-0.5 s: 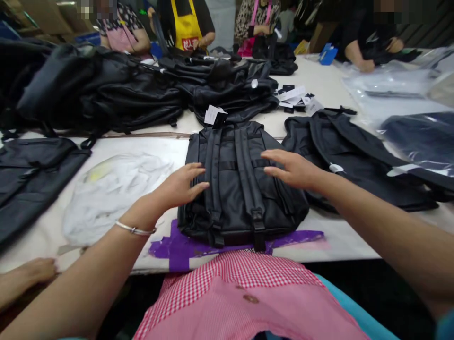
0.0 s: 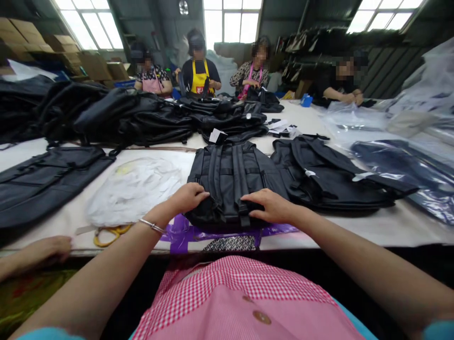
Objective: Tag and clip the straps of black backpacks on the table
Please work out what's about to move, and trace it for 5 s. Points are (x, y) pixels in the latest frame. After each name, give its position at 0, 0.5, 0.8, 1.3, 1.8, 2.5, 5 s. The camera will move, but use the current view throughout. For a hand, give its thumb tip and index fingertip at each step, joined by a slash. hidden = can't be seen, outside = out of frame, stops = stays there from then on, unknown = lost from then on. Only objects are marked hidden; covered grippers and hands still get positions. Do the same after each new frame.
black backpack: (228, 184) (232, 188) (235, 184) (234, 178) (233, 178) (226, 166) (229, 176)
left hand: (208, 194)/(202, 198) (156, 178)/(139, 165) (216, 224)/(223, 207) (210, 192)/(218, 185) (201, 192)/(201, 191) (185, 180)/(189, 185) (194, 181)/(189, 186)

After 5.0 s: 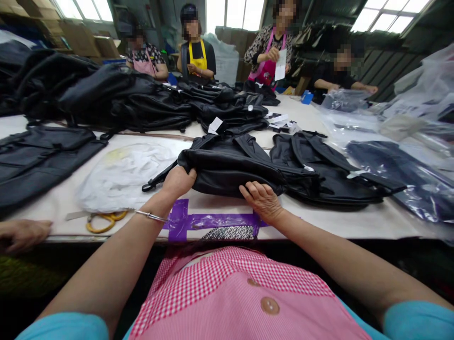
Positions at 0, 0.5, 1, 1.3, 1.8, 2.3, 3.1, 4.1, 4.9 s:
black backpack: (231, 167) (228, 173) (231, 174) (230, 169) (230, 171) (229, 173) stops
left hand: (195, 169)/(189, 175) (195, 188)/(187, 193) (209, 217)/(212, 213) (211, 206)/(216, 199) (204, 205)/(212, 204) (203, 214)/(211, 213) (199, 212)/(199, 207) (219, 209)/(223, 205) (194, 208)/(203, 192)
right hand: (251, 197)/(239, 188) (259, 203)/(254, 203) (260, 209)/(250, 206) (260, 198)/(253, 195) (263, 206)/(248, 205) (226, 229)/(217, 211) (267, 221)/(261, 207) (269, 225)/(261, 212) (262, 208)/(255, 194)

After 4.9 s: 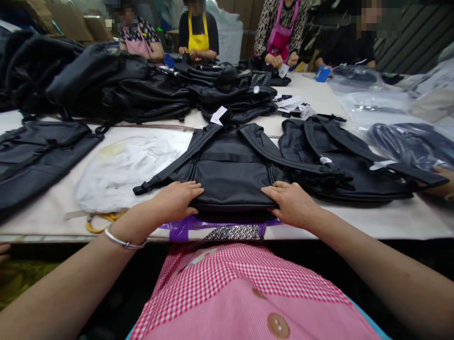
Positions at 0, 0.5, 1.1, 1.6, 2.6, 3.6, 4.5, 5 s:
black backpack: (233, 173) (232, 172) (228, 173) (229, 176) (217, 167) (226, 153) (226, 153) (221, 151)
left hand: (194, 209)/(204, 191) (193, 210)/(210, 202) (238, 224)/(253, 205) (204, 218)/(224, 211) (203, 216)/(222, 207) (200, 164)/(207, 161) (206, 130)/(208, 127) (189, 136)/(189, 139)
right hand: (270, 208)/(261, 192) (278, 212)/(260, 205) (275, 218)/(258, 205) (262, 220)/(249, 202) (213, 178)/(203, 165) (257, 116)/(256, 119) (247, 117)/(245, 119) (237, 142)/(234, 142)

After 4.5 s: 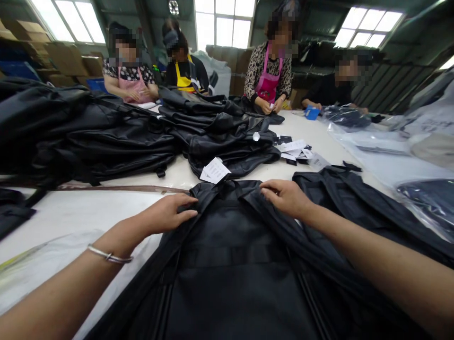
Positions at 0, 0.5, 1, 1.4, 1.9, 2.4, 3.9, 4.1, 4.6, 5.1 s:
black backpack: (234, 269) (232, 326) outside outside outside outside outside outside outside (236, 311)
left hand: (197, 216)/(201, 203) (158, 281)/(161, 269) (197, 156)/(203, 177) (149, 290)/(150, 287) outside outside (155, 246)/(170, 245) (166, 238)/(158, 250) (150, 226)/(157, 228) (125, 204)/(151, 222)
right hand: (263, 194)/(257, 193) (258, 271)/(249, 257) (139, 286)/(132, 281) (182, 215)/(177, 220) (189, 203)/(187, 205) (192, 199)/(191, 201) unknown

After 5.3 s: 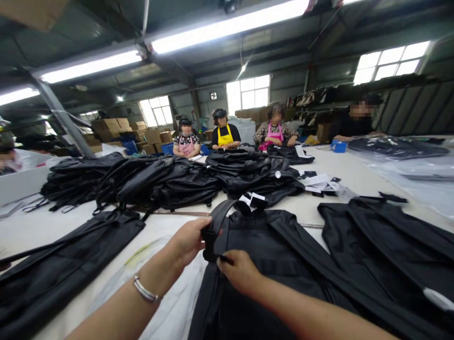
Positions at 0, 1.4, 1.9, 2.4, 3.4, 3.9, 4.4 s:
black backpack: (266, 283) (273, 306) (274, 265) (271, 298) (250, 305) (248, 305) (245, 304)
left hand: (214, 220)/(217, 225) (223, 286)/(224, 293) unknown
right hand: (221, 262)/(220, 272) (230, 276)/(225, 271) (238, 268)/(227, 272) (227, 278)/(224, 274) (158, 276)/(161, 268) unknown

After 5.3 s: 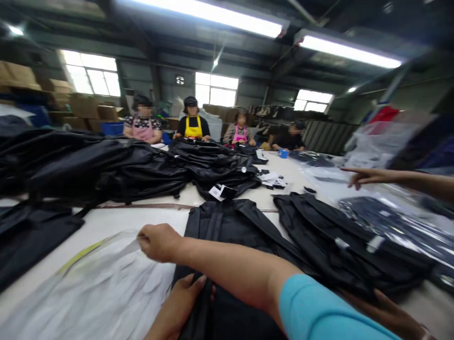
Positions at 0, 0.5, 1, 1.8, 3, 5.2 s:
black backpack: (231, 274) (242, 270) (243, 273) (244, 280) (245, 272) (247, 266)
white fastening strip: (132, 246) (210, 262) (244, 270) (251, 302) (217, 284) (205, 276)
right hand: (142, 241)/(139, 243) (205, 226)/(211, 225) (239, 247)/(239, 248) (219, 280)/(223, 285) (211, 263)/(215, 267) (207, 282)/(207, 280)

